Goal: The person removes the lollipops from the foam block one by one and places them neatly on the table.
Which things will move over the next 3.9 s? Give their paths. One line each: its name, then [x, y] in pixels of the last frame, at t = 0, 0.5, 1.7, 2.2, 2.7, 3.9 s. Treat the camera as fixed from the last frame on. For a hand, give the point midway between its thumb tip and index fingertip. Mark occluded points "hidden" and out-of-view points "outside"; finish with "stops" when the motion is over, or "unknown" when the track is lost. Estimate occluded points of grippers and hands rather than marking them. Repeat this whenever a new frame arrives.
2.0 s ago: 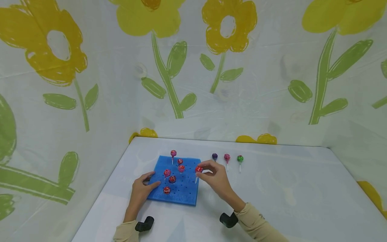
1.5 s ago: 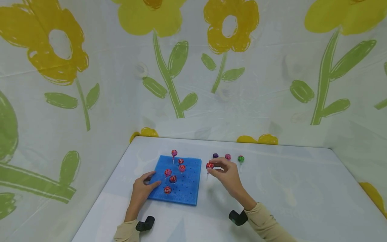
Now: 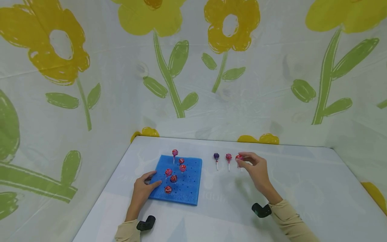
red-pink wrapped lollipop: [239, 158] [246, 156] [253, 158] [252, 158] [252, 159] hidden
right hand: [237, 157] [244, 154] [251, 154] [251, 158] [251, 159] [241, 155]

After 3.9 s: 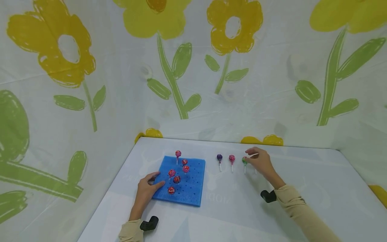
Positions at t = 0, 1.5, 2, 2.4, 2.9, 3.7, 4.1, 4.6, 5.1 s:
pink wrapped lollipop: [186, 169] [186, 169] [186, 169] [186, 169] [186, 169] [186, 167] [191, 163] [199, 162] [209, 161]
right hand: [244, 156] [209, 164] [200, 167] [194, 168] [187, 168] [182, 168] [188, 164] [196, 162] [206, 160]

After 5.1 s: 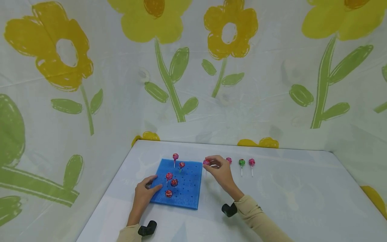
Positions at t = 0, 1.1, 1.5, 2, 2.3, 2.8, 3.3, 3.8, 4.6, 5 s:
pink wrapped lollipop: [206, 163] [228, 159] [235, 159] [246, 159] [251, 159] [259, 159] [261, 160] stops
right hand: [203, 162] [225, 158] [233, 158] [243, 158] [249, 157] [257, 157] [259, 158] [261, 160] stops

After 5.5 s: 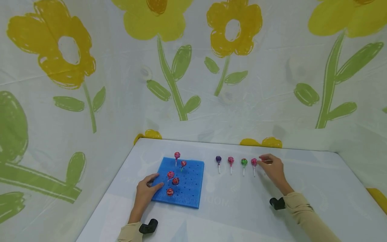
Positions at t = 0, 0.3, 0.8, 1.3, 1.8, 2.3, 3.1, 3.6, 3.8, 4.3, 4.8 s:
dark purple and red lollipop: [175, 181] [175, 181] [175, 181] [175, 181] [175, 181] [175, 181] [175, 181] [174, 180] [174, 180] [178, 174] [189, 172]
right hand: [258, 159] [249, 160] [234, 164] [218, 169] [205, 174] [193, 179] [174, 182] [172, 182] [171, 181] [175, 175] [186, 173]

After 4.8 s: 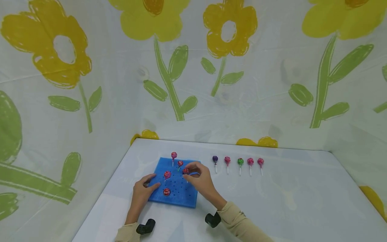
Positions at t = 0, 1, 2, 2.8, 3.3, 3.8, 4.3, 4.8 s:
dark purple and red lollipop: [186, 171] [207, 167] [226, 164] [245, 162] [257, 160] [263, 160] [268, 159] [272, 161]
right hand: [183, 173] [205, 168] [225, 164] [245, 161] [257, 159] [263, 158] [268, 157] [272, 160]

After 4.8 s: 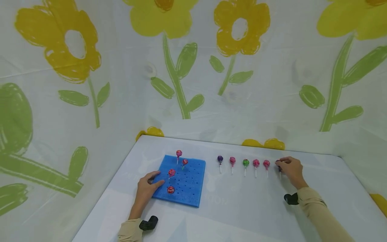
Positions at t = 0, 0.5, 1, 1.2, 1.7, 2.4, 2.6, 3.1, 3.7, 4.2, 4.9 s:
right hand: [278, 162] [278, 165] [278, 164] [279, 163] [273, 160] [250, 160] [244, 162] [224, 169] [199, 180] [182, 187] [165, 190]

